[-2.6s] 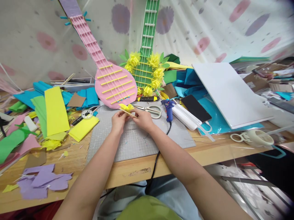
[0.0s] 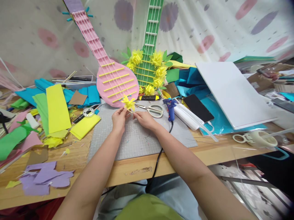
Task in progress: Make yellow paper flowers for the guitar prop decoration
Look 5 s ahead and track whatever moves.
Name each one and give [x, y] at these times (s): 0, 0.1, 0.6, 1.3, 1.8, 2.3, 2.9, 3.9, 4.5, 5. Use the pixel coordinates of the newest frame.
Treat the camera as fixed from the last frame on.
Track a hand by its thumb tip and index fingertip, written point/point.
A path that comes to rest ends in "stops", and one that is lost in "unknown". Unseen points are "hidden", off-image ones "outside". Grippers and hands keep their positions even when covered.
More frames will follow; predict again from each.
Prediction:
yellow paper flower: [129, 103] [129, 104] [126, 106] [125, 107] [126, 107] [128, 105] [127, 105] [129, 109] [132, 109] [125, 104]
thin wooden stick: [132, 112] [132, 112] [132, 114] [131, 114] [132, 113] [132, 114] [132, 112] [127, 135] [137, 133] [137, 119]
right hand: [134, 114]/[133, 119] [133, 114]/[132, 120] [132, 114]/[131, 121] [132, 115]/[134, 118] [132, 115]/[134, 116] [132, 114]/[134, 118] [133, 114]/[134, 114] [136, 108]/[135, 108] [136, 110]/[137, 110] [134, 113]/[136, 113]

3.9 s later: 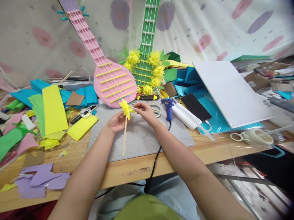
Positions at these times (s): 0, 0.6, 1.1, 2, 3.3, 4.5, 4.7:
yellow paper flower: [126, 109] [129, 109] [122, 104] [120, 106] stops
thin wooden stick: [125, 136] [134, 133] [135, 119] [131, 113] [131, 112] [129, 114] [129, 114]
left hand: [125, 111]/[126, 109] [128, 113]/[129, 111] [122, 107]/[119, 107] stops
right hand: [133, 109]/[133, 108] [134, 110]/[134, 110] [131, 114]/[134, 113] [133, 114]/[134, 117] [134, 114]/[132, 118] [132, 116]/[132, 118] [131, 116]/[132, 119]

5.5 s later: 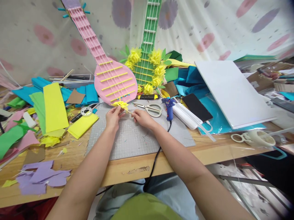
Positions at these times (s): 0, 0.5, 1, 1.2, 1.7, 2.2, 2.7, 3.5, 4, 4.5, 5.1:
yellow paper flower: [121, 105] [121, 104] [121, 105] [122, 104] [121, 105] [121, 105] [117, 104] [130, 106] [131, 108] [127, 107] [129, 108]
thin wooden stick: [130, 113] [131, 112] [131, 113] [131, 113] [130, 113] [130, 113] [130, 113] [137, 100] [137, 102] [132, 104] [134, 103]
left hand: [121, 105]/[121, 107] [124, 108]/[122, 106] [124, 109]/[121, 107] [124, 108]/[121, 106] [122, 105]/[121, 107] [120, 105]/[120, 107] [116, 105]/[116, 107] [121, 104]/[122, 110] [129, 113]/[125, 109] [131, 111]/[123, 110] [123, 109]/[118, 109]
right hand: [133, 114]/[132, 118] [132, 113]/[132, 118] [132, 114]/[132, 119] [132, 114]/[132, 119] [132, 115]/[132, 119] [132, 115]/[132, 119] [134, 117]/[136, 118] [138, 112]/[139, 108] [140, 111]/[139, 108] [132, 113]/[133, 109] [135, 112]/[135, 109]

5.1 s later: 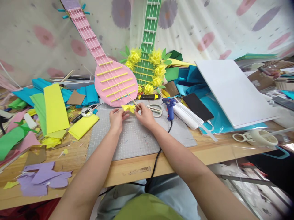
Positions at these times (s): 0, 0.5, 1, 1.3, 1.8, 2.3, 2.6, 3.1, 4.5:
yellow paper flower: [129, 108] [134, 105] [131, 108] [132, 108] [131, 108] [133, 108] [133, 108] [133, 108] [136, 110]
left hand: [124, 109]/[118, 109] [133, 116]/[133, 102] [131, 113]/[133, 106] [131, 113]/[134, 108] [131, 112]/[134, 108] [130, 110]/[131, 108] [131, 111]/[132, 109] [131, 111]/[133, 109] [131, 112]/[134, 111]

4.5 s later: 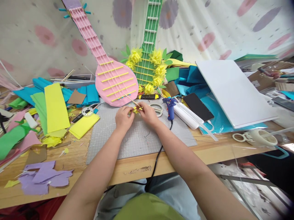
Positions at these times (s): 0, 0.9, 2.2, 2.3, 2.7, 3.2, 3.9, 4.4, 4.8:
thin wooden stick: [134, 102] [134, 103] [138, 112] [138, 112] [138, 112] [143, 113] stops
left hand: [131, 112]/[134, 111] [132, 114]/[133, 114] [130, 111]/[129, 109] [130, 111]/[130, 110] [130, 110]/[129, 111] [130, 110]/[129, 112] [129, 112]/[129, 112] [128, 110]/[127, 113] [129, 110]/[126, 111]
right hand: [139, 110]/[136, 108] [139, 113]/[134, 109] [137, 113]/[141, 117] [137, 113]/[141, 117] [137, 112]/[141, 116] [134, 113]/[134, 113] stops

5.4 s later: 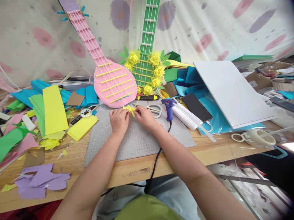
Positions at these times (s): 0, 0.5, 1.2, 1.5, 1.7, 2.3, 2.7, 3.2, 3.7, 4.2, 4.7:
yellow paper flower: [130, 109] [131, 111] [130, 104] [130, 103] [128, 105] [135, 106] [135, 106] [125, 105] [126, 104] [123, 105] [123, 106]
thin wooden stick: [138, 112] [139, 113] [151, 117] [151, 117] [147, 116] [145, 120] [144, 121] [131, 114] stops
left hand: [130, 113]/[129, 113] [129, 113]/[131, 112] [129, 106]/[129, 110] [129, 107]/[128, 111] [127, 107]/[126, 111] [133, 110]/[133, 112] [134, 107]/[133, 112] [123, 106]/[122, 108] stops
right hand: [135, 112]/[135, 114] [134, 110]/[136, 113] [132, 110]/[134, 111] [132, 111]/[132, 112] [132, 111]/[133, 110] [135, 108]/[140, 100] [135, 107]/[140, 100] [131, 114]/[135, 115] stops

